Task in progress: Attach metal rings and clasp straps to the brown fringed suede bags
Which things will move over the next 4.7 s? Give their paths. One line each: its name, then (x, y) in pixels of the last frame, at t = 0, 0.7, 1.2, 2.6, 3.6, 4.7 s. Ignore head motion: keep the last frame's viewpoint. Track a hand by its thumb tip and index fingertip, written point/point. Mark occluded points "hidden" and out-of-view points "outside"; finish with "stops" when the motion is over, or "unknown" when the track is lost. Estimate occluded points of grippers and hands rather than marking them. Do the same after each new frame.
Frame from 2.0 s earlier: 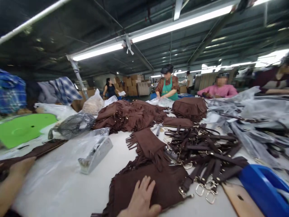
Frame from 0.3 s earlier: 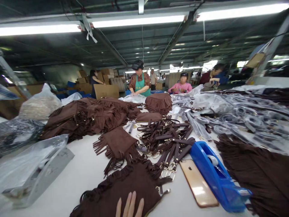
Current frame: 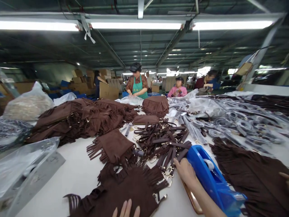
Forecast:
brown fringed suede bag: hidden (112, 207) outside outside outside outside
brown strap with metal clasp: (180, 158) (173, 180) outside outside outside outside
right hand: (175, 161)/(177, 165) (177, 180)/(183, 189) outside unknown

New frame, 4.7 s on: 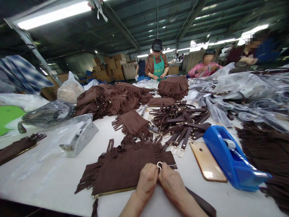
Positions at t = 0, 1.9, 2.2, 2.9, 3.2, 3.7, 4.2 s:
brown fringed suede bag: (124, 170) (74, 176) stops
brown strap with metal clasp: (192, 194) (102, 135) stops
brown fringed suede bag: (133, 122) (129, 120) (125, 139) (127, 166) (128, 172) (134, 168) (138, 180)
left hand: (156, 168)/(158, 174) (133, 121)/(136, 122) (108, 142)/(117, 138) unknown

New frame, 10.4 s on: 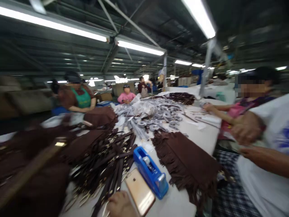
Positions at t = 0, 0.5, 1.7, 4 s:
brown strap with metal clasp: hidden (122, 209) outside hidden
right hand: (134, 180)/(134, 175) (123, 212)/(119, 199) outside unknown

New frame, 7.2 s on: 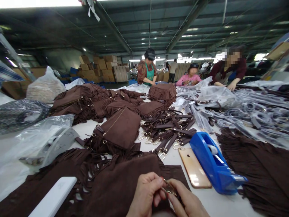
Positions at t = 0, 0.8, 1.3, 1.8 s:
brown fringed suede bag: (126, 184) (126, 184) (125, 191) (125, 192)
brown strap with metal clasp: (170, 190) outside (182, 213) outside
left hand: (164, 177)/(164, 187) outside (164, 196)/(167, 198) (164, 195)/(167, 200)

